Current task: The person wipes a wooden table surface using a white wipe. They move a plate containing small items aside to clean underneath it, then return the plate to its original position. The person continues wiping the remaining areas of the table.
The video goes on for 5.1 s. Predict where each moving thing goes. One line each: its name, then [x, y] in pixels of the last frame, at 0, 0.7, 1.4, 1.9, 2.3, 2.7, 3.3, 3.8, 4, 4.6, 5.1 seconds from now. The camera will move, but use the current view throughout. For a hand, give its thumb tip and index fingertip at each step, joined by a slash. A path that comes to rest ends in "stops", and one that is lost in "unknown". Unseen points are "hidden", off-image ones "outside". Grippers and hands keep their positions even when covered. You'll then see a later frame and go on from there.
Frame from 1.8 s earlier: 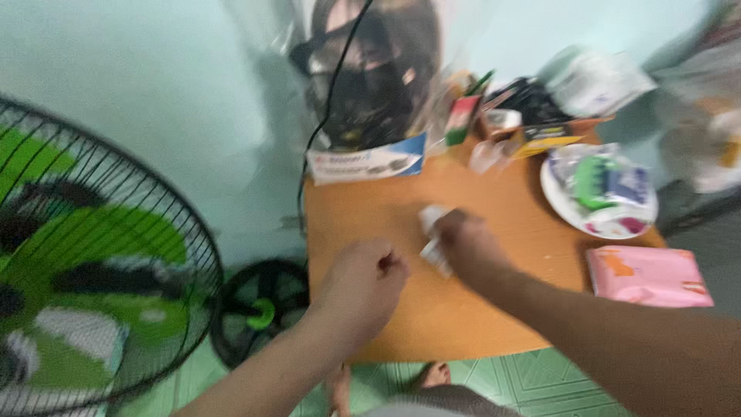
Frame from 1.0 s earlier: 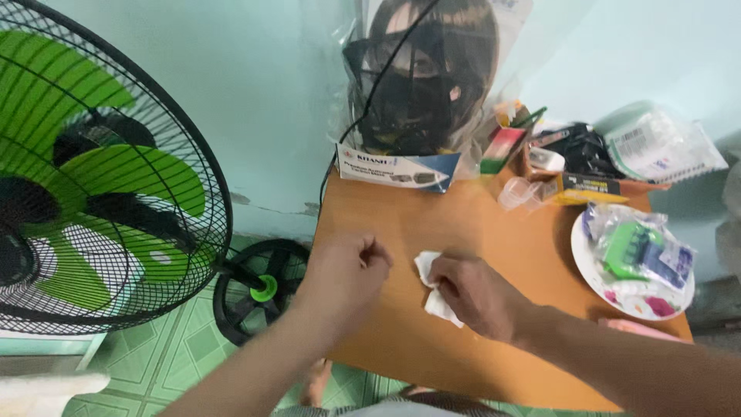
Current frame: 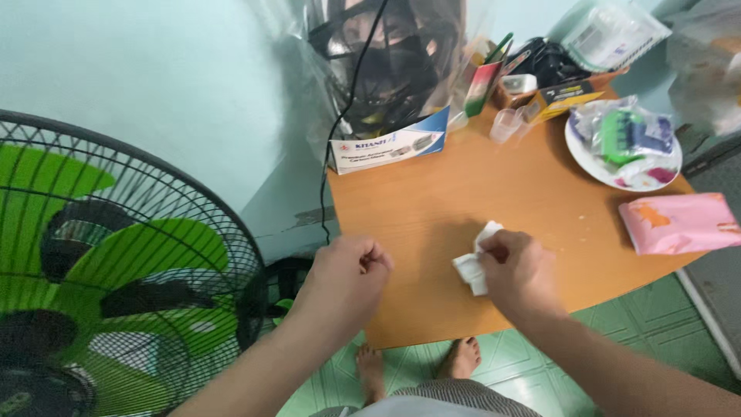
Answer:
crumpled white wipe: [477, 259] [361, 311] [527, 228] [452, 274] [526, 223] [491, 227] [512, 251] [451, 274] [493, 282] [473, 284] [463, 292]
left hand: [382, 264]/[384, 273] [328, 315]/[326, 323] [369, 290]/[373, 295] [426, 259]/[430, 262] [435, 226]/[437, 232] [443, 222]/[446, 226] [428, 231]/[429, 242] [425, 253]/[427, 262] [421, 254]/[421, 265] [413, 266]/[414, 275] [414, 269]/[414, 274]
right hand: [474, 259]/[475, 250] [360, 301]/[355, 300] [525, 228]/[529, 219] [461, 267]/[455, 261] [535, 211]/[532, 210] [501, 231]/[498, 223] [510, 254]/[506, 244] [471, 286]/[466, 274] [500, 286]/[497, 277] [482, 289]/[479, 279] [486, 292]/[480, 281]

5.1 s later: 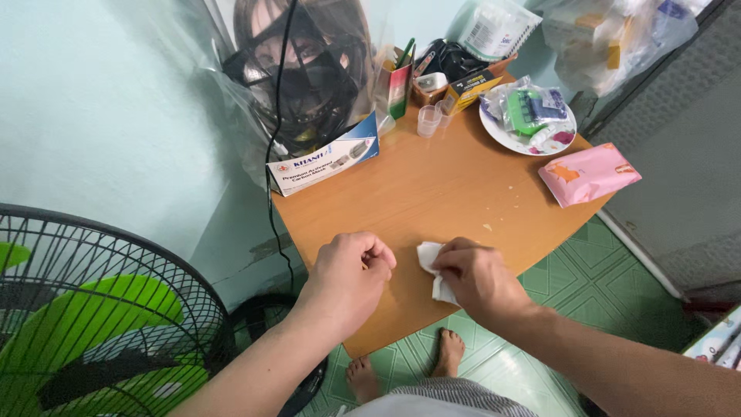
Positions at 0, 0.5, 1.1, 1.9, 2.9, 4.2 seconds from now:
crumpled white wipe: [437, 272] [471, 256] [456, 240] [554, 136] [570, 126] [508, 122]
white floral plate with small items: [528, 119] [528, 119] [528, 119] [528, 119] [525, 134] [425, 218]
left hand: [383, 263]/[385, 268] [386, 260]/[389, 270] [398, 256]/[400, 265] [473, 162]/[472, 176] [476, 178]/[484, 184] [384, 284]/[392, 286]
right hand: [456, 265]/[448, 257] [470, 257]/[465, 250] [464, 245]/[459, 236] [568, 134]/[565, 131] [578, 120]/[579, 118] [515, 118]/[510, 115]

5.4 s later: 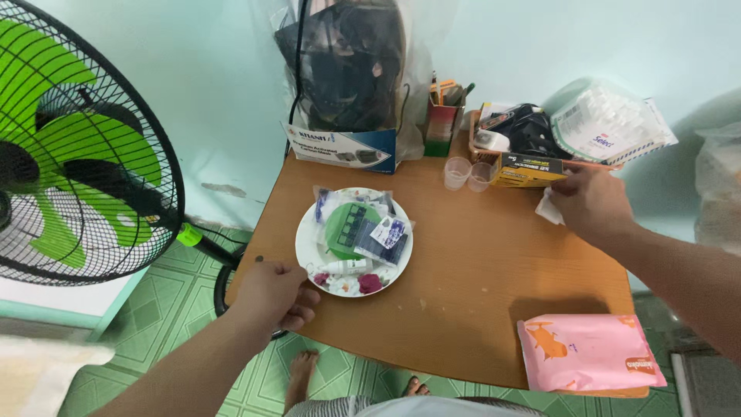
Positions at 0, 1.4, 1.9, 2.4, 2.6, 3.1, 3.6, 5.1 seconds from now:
crumpled white wipe: [550, 205] [592, 191] [585, 195] [500, 259] [473, 285] [559, 276] [526, 265] [416, 256]
white floral plate with small items: [354, 242] [354, 243] [358, 243] [357, 245] [356, 245] [355, 244] [351, 244] [310, 231]
left hand: [301, 273]/[306, 285] [306, 273]/[311, 283] [308, 272]/[312, 283] [308, 271]/[313, 281] [307, 274]/[312, 285] [306, 274]/[312, 281] [306, 276]/[310, 285] [279, 224]/[277, 218]
right hand: [553, 195]/[558, 188] [594, 200]/[594, 196] [593, 199]/[591, 194] [510, 263]/[506, 259] [488, 292]/[482, 283] [565, 275]/[560, 264] [535, 257]/[530, 249] [426, 257]/[430, 247]

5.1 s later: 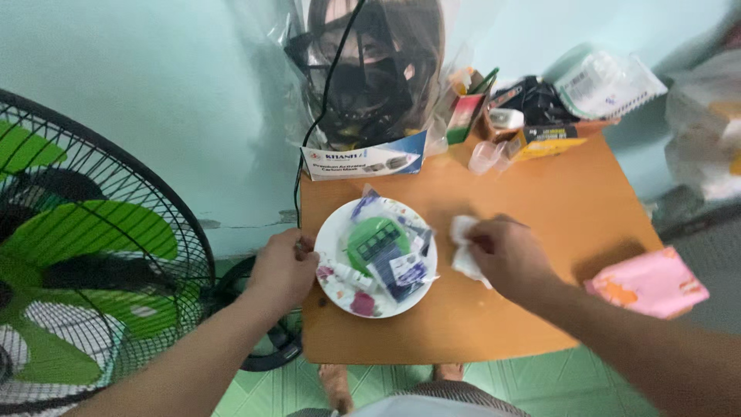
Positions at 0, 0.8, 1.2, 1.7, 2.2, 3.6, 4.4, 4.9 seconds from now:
crumpled white wipe: [465, 249] [413, 199] [314, 207] [387, 207] [311, 259] [411, 191] [361, 199] [598, 215]
white floral plate with small items: [375, 257] [355, 292] [375, 305] [375, 311] [381, 298] [389, 309] [400, 305] [432, 300]
left hand: [316, 255]/[309, 248] [318, 304]/[311, 294] [338, 320]/[331, 315] [333, 328]/[333, 336] [347, 313]/[347, 310] [345, 322]/[343, 343] [353, 311]/[351, 333] [368, 290]/[368, 306]
right hand: [478, 248]/[476, 237] [415, 196]/[415, 185] [318, 208]/[315, 202] [397, 204]/[392, 203] [332, 253]/[323, 256] [417, 185]/[418, 175] [366, 199]/[360, 192] [597, 212]/[598, 207]

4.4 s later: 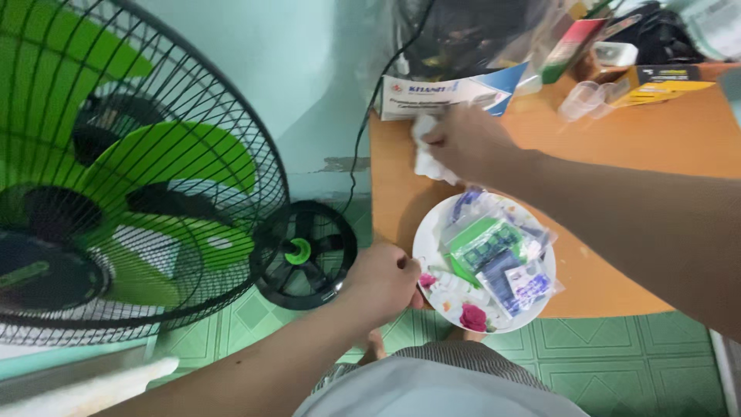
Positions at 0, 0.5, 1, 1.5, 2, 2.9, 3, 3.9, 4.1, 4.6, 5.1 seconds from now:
crumpled white wipe: [428, 151] [693, 190] [698, 140] [724, 145] outside [628, 258] [636, 258] [542, 252] [639, 263] [589, 202] [632, 240]
white floral plate with small items: [484, 263] [504, 262] [566, 239] [656, 202] [710, 179] stops
pink pack of wipes: [731, 290] [731, 290] [731, 290] [731, 290] [731, 290] [545, 243] [521, 229] [469, 191] [469, 191] [469, 191] [466, 181]
left hand: [418, 265]/[413, 287] [431, 246]/[428, 262] [484, 213]/[481, 229] [573, 185]/[571, 199] [624, 186]/[616, 201] [501, 228]/[492, 226] [473, 212]/[465, 210] [452, 261]/[448, 259] [475, 255]/[474, 253] [493, 291]/[487, 284] [449, 227]/[425, 154]
right hand: [435, 151]/[427, 143] [693, 187]/[693, 182] [707, 139]/[704, 129] [735, 145]/[730, 131] outside [637, 258]/[634, 251] [647, 258]/[644, 251] [553, 261]/[548, 253] [642, 263]/[641, 257] [595, 214]/[592, 216] [637, 245]/[632, 240]

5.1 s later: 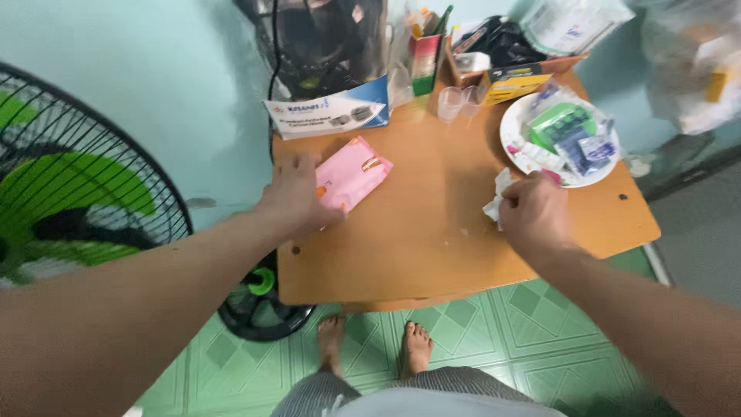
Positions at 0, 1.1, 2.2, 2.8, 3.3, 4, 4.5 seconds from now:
crumpled white wipe: [499, 198] [411, 266] [285, 160] [408, 242] [443, 239] [601, 211] [507, 191]
pink pack of wipes: [350, 176] [296, 177] [257, 219] [296, 192] [377, 194] [384, 186] [384, 175]
left hand: [342, 217]/[313, 161] [279, 201]/[291, 202] [250, 248]/[255, 250] [292, 218]/[290, 218] [365, 223]/[351, 196] [368, 210]/[366, 159] [366, 204]/[356, 162]
right hand: [503, 201]/[500, 198] [413, 274]/[416, 271] [298, 168]/[293, 160] [419, 263]/[422, 252] [459, 248]/[461, 237] [607, 214]/[609, 209] [508, 205]/[505, 196]

